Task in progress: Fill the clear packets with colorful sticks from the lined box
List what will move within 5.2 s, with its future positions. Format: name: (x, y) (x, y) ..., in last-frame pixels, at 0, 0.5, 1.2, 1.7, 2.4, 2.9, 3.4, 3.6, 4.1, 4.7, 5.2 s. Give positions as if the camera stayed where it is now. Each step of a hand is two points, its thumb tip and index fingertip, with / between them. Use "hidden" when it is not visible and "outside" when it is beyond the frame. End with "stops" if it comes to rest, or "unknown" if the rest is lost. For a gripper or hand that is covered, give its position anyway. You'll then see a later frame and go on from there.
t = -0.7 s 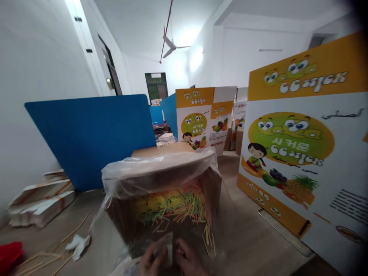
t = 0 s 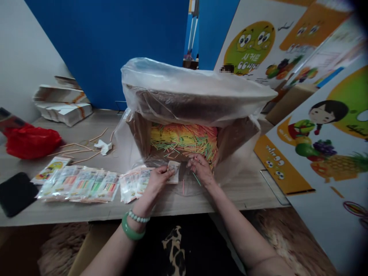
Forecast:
clear printed packet: (173, 172) (173, 175) (177, 180) (176, 183) (165, 190) (112, 182) (112, 187) stops
clear printed packet: hidden hidden hidden hidden hidden hidden (142, 182) (149, 182) (184, 198) (184, 205) (181, 201)
bunch of colorful sticks: (194, 173) (189, 164) (178, 167) (175, 180) hidden hidden hidden hidden hidden hidden hidden
stack of empty clear packets: (135, 183) (135, 183) (135, 183) (135, 183) (135, 183) (135, 183) (138, 184) (143, 185) (137, 185) stops
left hand: (177, 170)/(175, 172) (177, 171)/(171, 178) (180, 176)/(175, 181) (180, 175)/(180, 179) (160, 183)/(159, 190) (99, 175)/(99, 172) (129, 189)/(132, 185) (139, 187)/(138, 181) (180, 199)/(180, 205) (181, 195)/(182, 197) (178, 194)/(180, 197)
right hand: (192, 160)/(190, 159) (188, 151)/(189, 153) (183, 154)/(183, 156) (174, 167)/(172, 172) (168, 189)/(169, 192) (151, 187)/(153, 183) (157, 178)/(155, 178) (159, 178)/(158, 182) (210, 188)/(200, 182) (220, 173)/(216, 173) (183, 184)/(178, 185)

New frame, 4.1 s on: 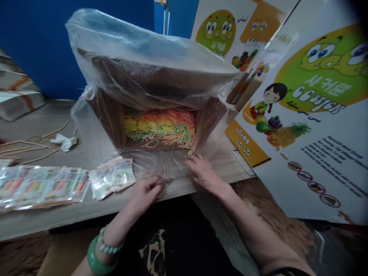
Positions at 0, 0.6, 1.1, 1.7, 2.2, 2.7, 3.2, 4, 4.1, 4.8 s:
clear printed packet: (164, 182) (166, 191) (163, 187) (165, 182) (179, 179) (182, 179) (183, 179) (178, 176) (169, 172) (160, 165)
bunch of colorful sticks: hidden hidden hidden hidden hidden hidden (191, 143) (179, 138) (170, 147) (177, 151)
left hand: (161, 183)/(161, 189) (163, 181)/(164, 184) (159, 181)/(162, 184) (158, 180)/(161, 184) (173, 178)/(178, 180) (174, 180)/(179, 182) (176, 180)/(179, 183) (170, 178)/(175, 180) (163, 174)/(167, 177) (159, 166)/(162, 167)
right hand: (190, 170)/(181, 166) (198, 155)/(195, 155) (164, 171)/(159, 173) (177, 156)/(175, 156) (177, 161)/(175, 161) (192, 142)/(190, 142) (192, 145)/(190, 143) (176, 138)/(171, 139) (169, 147)/(166, 148) (178, 156)/(173, 154)

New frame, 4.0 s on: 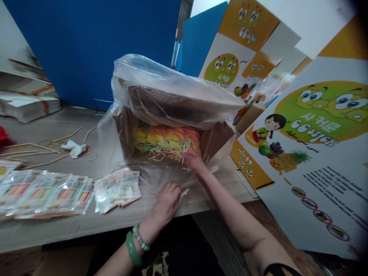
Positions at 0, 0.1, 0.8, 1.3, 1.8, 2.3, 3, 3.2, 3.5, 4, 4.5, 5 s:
clear printed packet: (183, 193) (175, 188) (170, 180) (175, 211) (161, 180) (171, 174) (163, 177) (159, 174) (160, 175) (157, 180) (156, 182) (166, 191)
bunch of colorful sticks: (186, 154) (177, 162) (183, 166) (192, 164) (168, 167) (169, 168) (172, 171) (172, 171) (171, 172) (170, 174) (175, 172) (167, 173)
left hand: (175, 195)/(180, 197) (169, 190)/(173, 193) (167, 182)/(169, 182) (173, 201)/(175, 205) (159, 180)/(161, 183) (164, 174)/(168, 173) (157, 175)/(158, 175) (158, 173)/(157, 171) (162, 173)/(161, 174) (159, 176)/(152, 183) (157, 178)/(151, 187) (170, 181)/(162, 189)
right hand: (183, 154)/(178, 154) (176, 162)/(173, 163) (183, 171)/(178, 169) (193, 165)/(192, 164) (164, 170)/(165, 171) (162, 175)/(160, 177) (169, 171)/(169, 170) (167, 173)/(166, 172) (169, 170)/(166, 168) (167, 172)/(166, 172) (174, 163)/(175, 166) (171, 160)/(171, 164)

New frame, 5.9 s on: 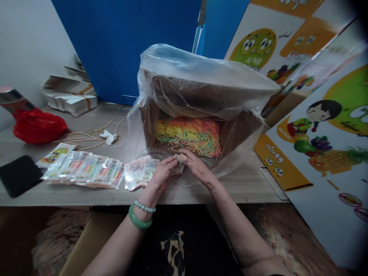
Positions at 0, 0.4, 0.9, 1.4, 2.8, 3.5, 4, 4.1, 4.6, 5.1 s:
clear printed packet: (177, 166) (178, 167) (115, 173) (111, 168) (121, 174) stops
clear printed packet: hidden hidden hidden hidden (162, 174) (168, 171) (171, 169) (173, 168) (194, 162) (178, 167)
stack of empty clear packets: (140, 172) (140, 172) (140, 172) (142, 172) (155, 164) stops
left hand: (183, 160)/(183, 160) (182, 163)/(183, 162) (115, 157)/(117, 155) (116, 167)/(117, 163) (166, 173)/(166, 171) unknown
right hand: (184, 158)/(179, 155) (185, 165)/(186, 169) (169, 175)/(169, 176) (158, 170)/(157, 163) (175, 166)/(175, 169) (209, 145)/(206, 144) (196, 152)/(194, 155) (190, 160)/(189, 162) (187, 162)/(185, 162) (191, 162)/(190, 162)

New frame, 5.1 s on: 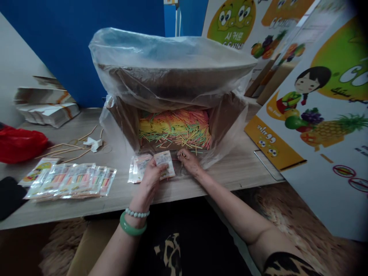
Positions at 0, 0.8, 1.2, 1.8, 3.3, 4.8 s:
clear printed packet: (164, 165) (167, 172) (166, 172) (168, 176) (167, 179) (106, 172)
bunch of colorful sticks: (182, 156) (180, 158) (179, 161) (167, 160) (167, 167) hidden
left hand: (171, 165)/(166, 160) (169, 165)/(169, 169) (168, 168)/(165, 173) (171, 171)/(166, 176) (170, 174)/(170, 178) (114, 169)/(116, 171)
right hand: (179, 157)/(178, 158) (178, 150)/(180, 150) (175, 151)/(178, 152) (166, 146)/(171, 150) (165, 152)/(170, 159) (172, 165)/(170, 166)

